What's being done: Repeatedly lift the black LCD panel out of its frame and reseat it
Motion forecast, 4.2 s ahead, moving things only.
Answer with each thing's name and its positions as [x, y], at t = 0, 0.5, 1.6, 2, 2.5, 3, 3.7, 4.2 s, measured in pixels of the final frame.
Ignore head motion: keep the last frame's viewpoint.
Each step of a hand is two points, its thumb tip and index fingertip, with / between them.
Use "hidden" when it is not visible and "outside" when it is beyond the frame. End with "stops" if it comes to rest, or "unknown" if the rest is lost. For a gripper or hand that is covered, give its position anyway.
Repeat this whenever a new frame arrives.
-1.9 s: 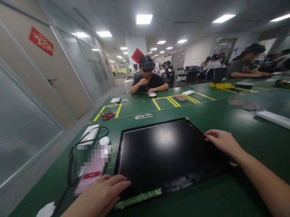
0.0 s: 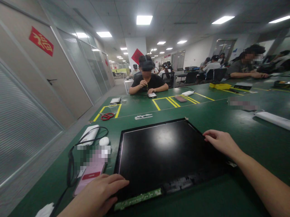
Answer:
right hand: [207, 137]/[203, 137] [206, 139]/[201, 138] [211, 142]/[201, 138] [211, 142]/[201, 138] [211, 143]/[200, 139] [209, 141]/[201, 138] stops

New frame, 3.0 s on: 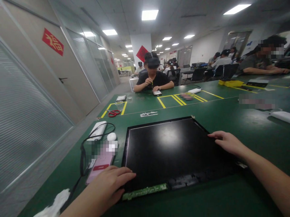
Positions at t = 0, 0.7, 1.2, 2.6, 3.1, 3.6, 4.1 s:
left hand: [117, 189]/[137, 178] [118, 189]/[138, 181] [120, 190]/[137, 178] [125, 165]/[126, 155] [122, 168]/[128, 154] [125, 160]/[122, 152] [128, 160]/[122, 150]

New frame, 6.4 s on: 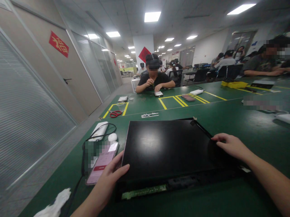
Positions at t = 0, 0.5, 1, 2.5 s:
black LCD panel: [170, 147] [170, 147] [170, 148] [170, 139]
left hand: [130, 162]/[130, 149] [131, 162]/[129, 149] [130, 163]/[129, 150] [124, 161]/[123, 145]
right hand: [217, 142]/[212, 141] [217, 142]/[212, 140] [217, 142]/[212, 140] [213, 134]/[212, 133]

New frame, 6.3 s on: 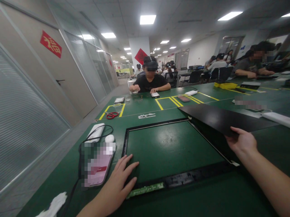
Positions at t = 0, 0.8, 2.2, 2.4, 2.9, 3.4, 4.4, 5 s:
black LCD panel: hidden [179, 129] [163, 149] [164, 148] [167, 149] stops
left hand: [131, 176]/[139, 164] [112, 153]/[118, 146] [120, 167]/[118, 152] [123, 166]/[120, 151] [127, 165]/[124, 150] [128, 165]/[125, 150] [128, 166]/[126, 150] [129, 163]/[127, 150]

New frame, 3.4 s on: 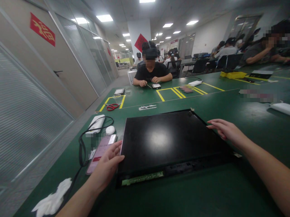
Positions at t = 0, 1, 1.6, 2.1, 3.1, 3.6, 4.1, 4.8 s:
left hand: [127, 155]/[125, 141] [128, 156]/[126, 141] [129, 154]/[127, 141] [129, 154]/[125, 140] [129, 158]/[129, 147] [128, 174]/[134, 162] [117, 174]/[133, 171] [118, 175]/[132, 175]
right hand: [210, 123]/[208, 123] [207, 128]/[206, 129] stops

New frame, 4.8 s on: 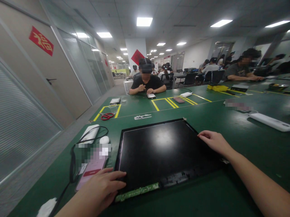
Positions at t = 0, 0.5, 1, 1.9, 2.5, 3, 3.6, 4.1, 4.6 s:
left hand: [111, 190]/[126, 190] [114, 187]/[126, 187] [114, 188]/[129, 181] [116, 187]/[129, 176] [117, 187]/[129, 177] [118, 186]/[130, 177] [119, 172]/[122, 160] [117, 170]/[119, 157] [118, 162]/[116, 152]
right hand: [200, 136]/[198, 138] [200, 136]/[198, 138] [200, 136]/[198, 138] [209, 160]/[193, 138] [210, 160]/[193, 138] [210, 159]/[195, 140] [203, 137]/[198, 135] [201, 141]/[194, 137] [202, 140]/[194, 136]

